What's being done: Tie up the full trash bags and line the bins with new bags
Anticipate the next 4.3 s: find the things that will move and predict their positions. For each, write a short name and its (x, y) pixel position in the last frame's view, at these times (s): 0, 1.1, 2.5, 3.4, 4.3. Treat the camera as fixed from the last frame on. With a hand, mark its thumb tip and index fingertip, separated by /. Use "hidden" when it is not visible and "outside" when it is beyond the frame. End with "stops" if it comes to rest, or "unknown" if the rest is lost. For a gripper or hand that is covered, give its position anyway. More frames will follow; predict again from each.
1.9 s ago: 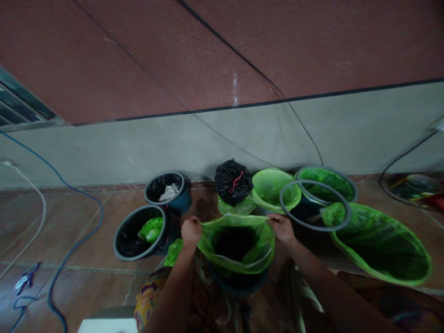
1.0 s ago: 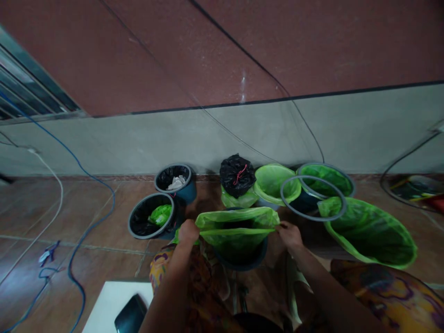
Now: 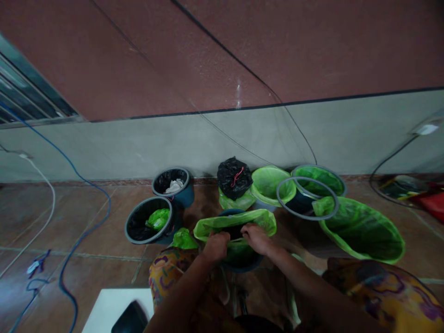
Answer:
left hand: (223, 246)/(229, 244) (239, 241)/(242, 238) (236, 223)/(235, 222) (238, 199)/(240, 206) (243, 212)/(244, 219)
right hand: (243, 235)/(240, 237) (249, 237)/(241, 231) (254, 268)/(246, 265) (249, 215)/(247, 219) (244, 197)/(246, 206)

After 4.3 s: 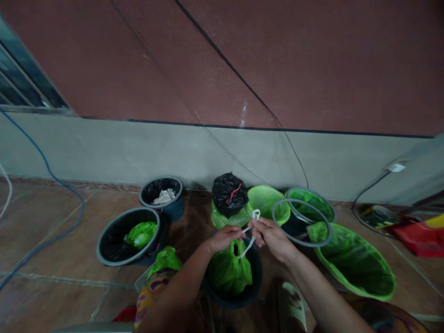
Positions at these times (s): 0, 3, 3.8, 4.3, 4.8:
left hand: (243, 234)/(244, 242) (240, 230)/(241, 235) (237, 222)/(238, 227) (248, 246)/(242, 247) (251, 238)/(244, 245)
right hand: (249, 219)/(249, 229) (252, 232)/(252, 241) (255, 237)/(249, 236) (240, 231)/(234, 230) (245, 241)/(241, 238)

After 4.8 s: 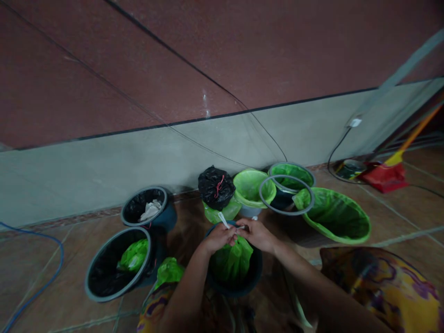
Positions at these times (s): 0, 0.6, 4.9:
right hand: (237, 232)/(234, 230) (244, 237)/(242, 244) (208, 194)/(215, 184)

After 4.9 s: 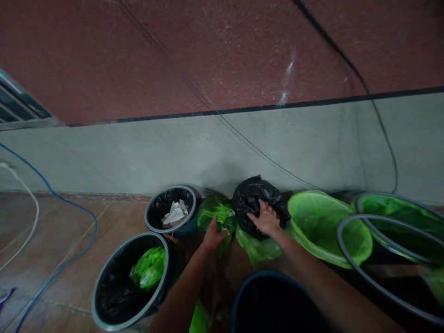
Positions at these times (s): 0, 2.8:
right hand: (250, 213)/(261, 200) (238, 288)/(237, 276)

